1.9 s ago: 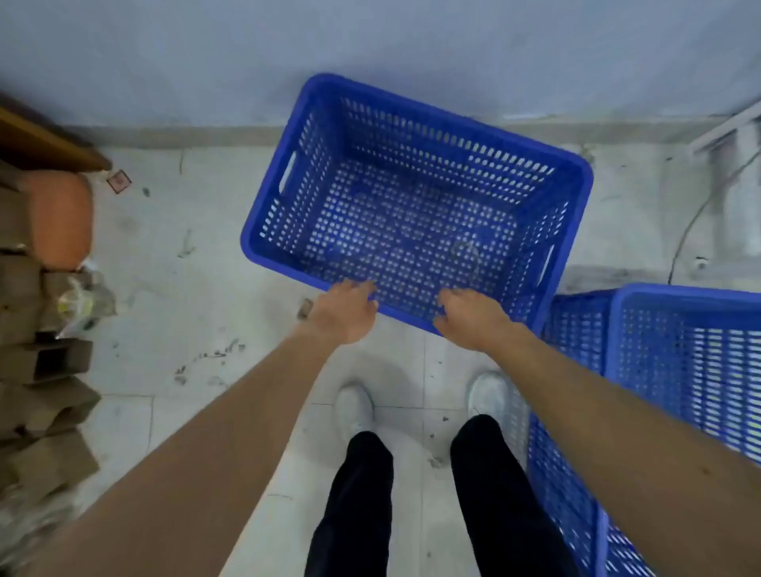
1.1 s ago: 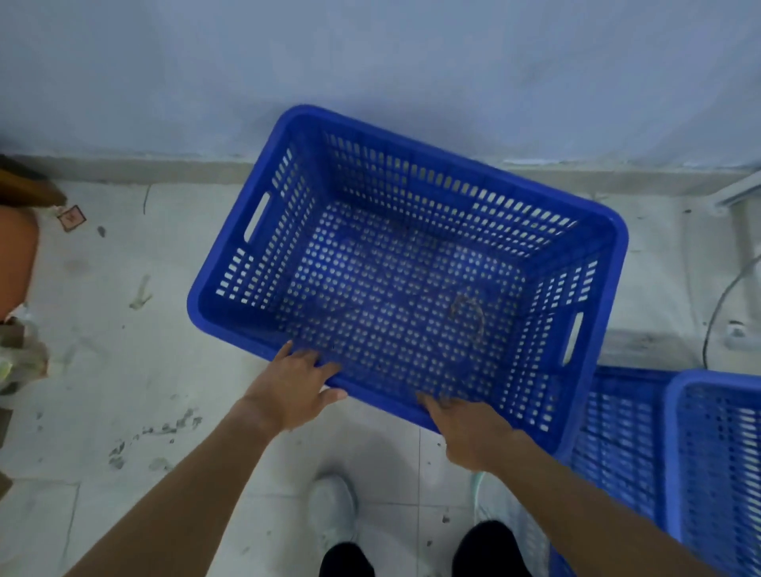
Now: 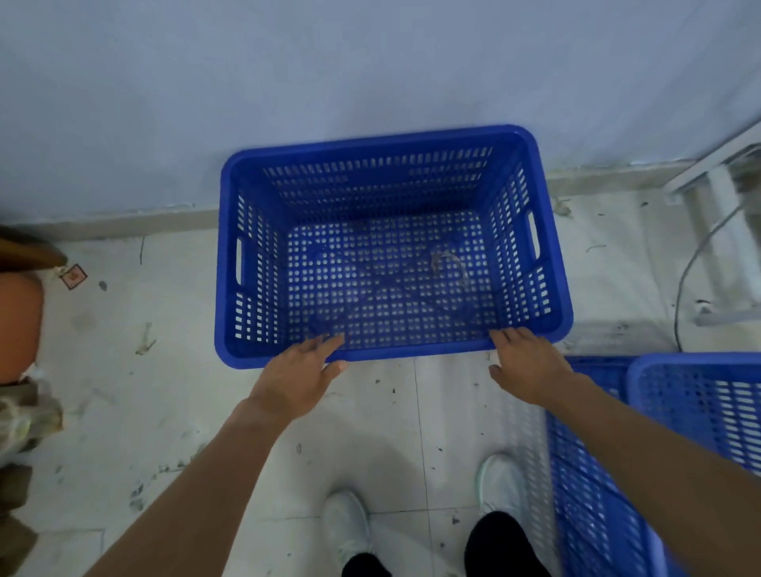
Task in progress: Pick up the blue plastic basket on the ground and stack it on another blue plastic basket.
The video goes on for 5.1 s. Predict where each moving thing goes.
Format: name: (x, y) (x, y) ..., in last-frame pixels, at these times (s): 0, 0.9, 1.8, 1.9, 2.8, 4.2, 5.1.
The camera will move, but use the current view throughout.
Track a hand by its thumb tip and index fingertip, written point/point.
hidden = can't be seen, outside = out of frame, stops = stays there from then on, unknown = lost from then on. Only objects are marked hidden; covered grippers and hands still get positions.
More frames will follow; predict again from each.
dark blue plastic basket: (390, 252) (340, 240) stops
lighter blue plastic basket: (678, 464) (678, 464) (628, 462) (621, 458) (617, 456) (573, 268) (374, 288)
left hand: (342, 359)/(336, 330) outside (682, 568)/(636, 528) (672, 554)/(633, 525) (648, 551)/(636, 537) unknown
right hand: (490, 362)/(492, 333) outside outside outside outside unknown

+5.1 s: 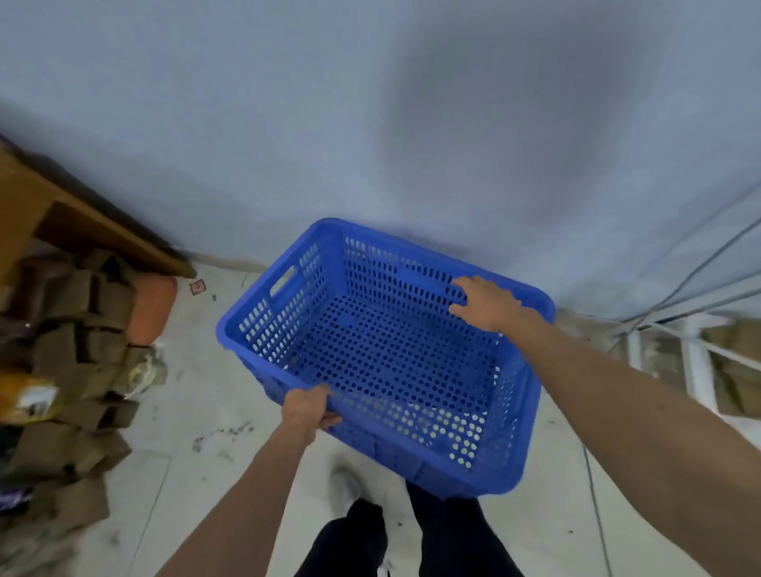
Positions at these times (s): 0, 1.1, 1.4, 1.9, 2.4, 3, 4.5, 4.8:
lighter blue plastic basket: (386, 355) (397, 368) (395, 345) (383, 325) (398, 329) (399, 325) (399, 301) (402, 300)
left hand: (329, 391)/(323, 399) (334, 401)/(333, 406) (334, 400)/(335, 401) (350, 384)/(354, 389) (364, 376)/(367, 382) (366, 367)/(367, 384) (300, 374)/(316, 358) (296, 373)/(318, 354)
right hand: (452, 308)/(455, 281) (454, 272)/(458, 260) (436, 240)/(440, 228) (416, 225)/(421, 214) (432, 228)/(439, 220) (423, 240)/(426, 217) (430, 397)/(434, 382) (431, 396)/(433, 377)

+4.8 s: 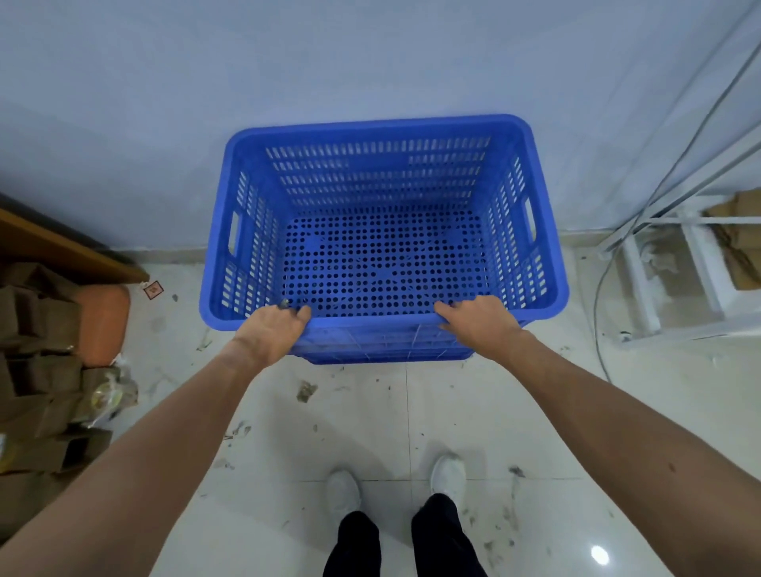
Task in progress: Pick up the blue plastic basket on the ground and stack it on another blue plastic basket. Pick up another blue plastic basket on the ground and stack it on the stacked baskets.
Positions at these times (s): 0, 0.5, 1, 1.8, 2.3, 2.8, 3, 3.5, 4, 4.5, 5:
left hand: (277, 330)/(299, 304) (275, 324)/(294, 302) (276, 330)/(294, 303) (324, 328)/(290, 313) (318, 326)/(283, 305) (368, 363)/(331, 326) (387, 352)/(336, 305) (431, 530)/(411, 466) outside outside outside
right hand: (442, 319)/(439, 299) (442, 325)/(449, 310) (446, 326)/(453, 311) (434, 323)/(452, 313) (440, 324)/(451, 315) (483, 330)/(491, 294) (506, 341)/(513, 298) outside/(642, 536) outside unknown

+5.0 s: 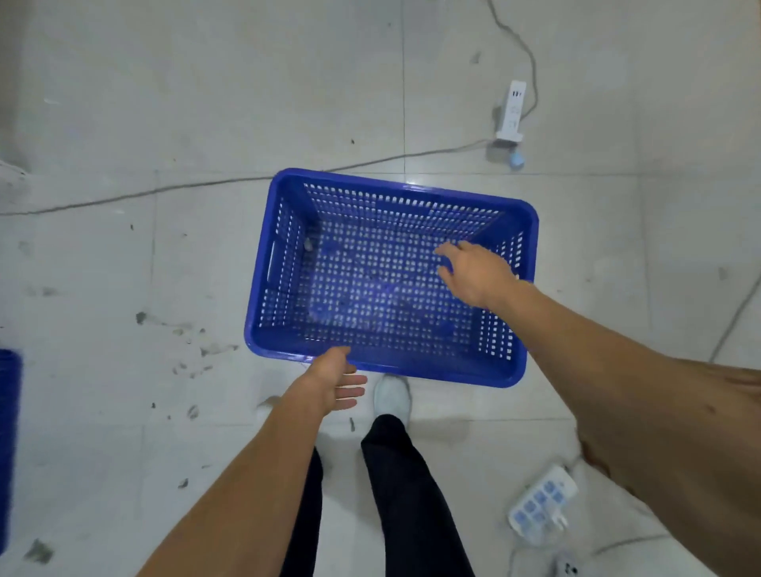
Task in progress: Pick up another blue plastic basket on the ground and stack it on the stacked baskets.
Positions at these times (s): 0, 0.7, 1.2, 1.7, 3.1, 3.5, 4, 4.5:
glossy dark blue plastic basket: (390, 280) (388, 283) (388, 296) (371, 296) outside hidden hidden hidden
left hand: (349, 349)/(357, 371) (366, 360)/(366, 364) (362, 366)/(365, 363) (315, 372)/(318, 364) unknown
right hand: (440, 264)/(439, 246) (424, 223)/(422, 195) (431, 209)/(436, 198) (425, 190)/(432, 188) unknown

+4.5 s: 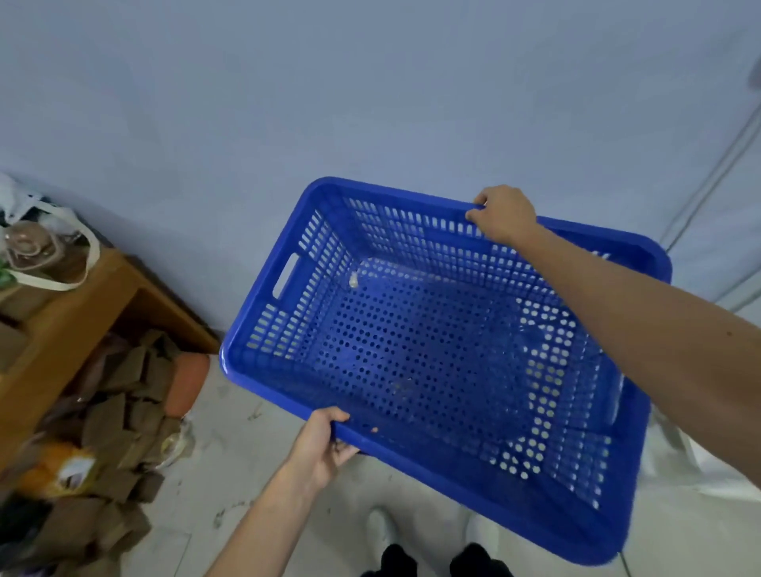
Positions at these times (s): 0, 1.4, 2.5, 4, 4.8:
glossy dark blue plastic basket: (442, 357) (426, 309) (393, 321) (404, 315) (399, 317)
left hand: (351, 421)/(353, 414) (364, 351)/(376, 362) (334, 371)/(328, 379) (282, 347)/(293, 337) (299, 340)/(272, 305)
right hand: (472, 214)/(480, 221) (432, 227)/(439, 204) (442, 383)/(455, 367) (432, 376)/(451, 360) (526, 351)/(553, 329)

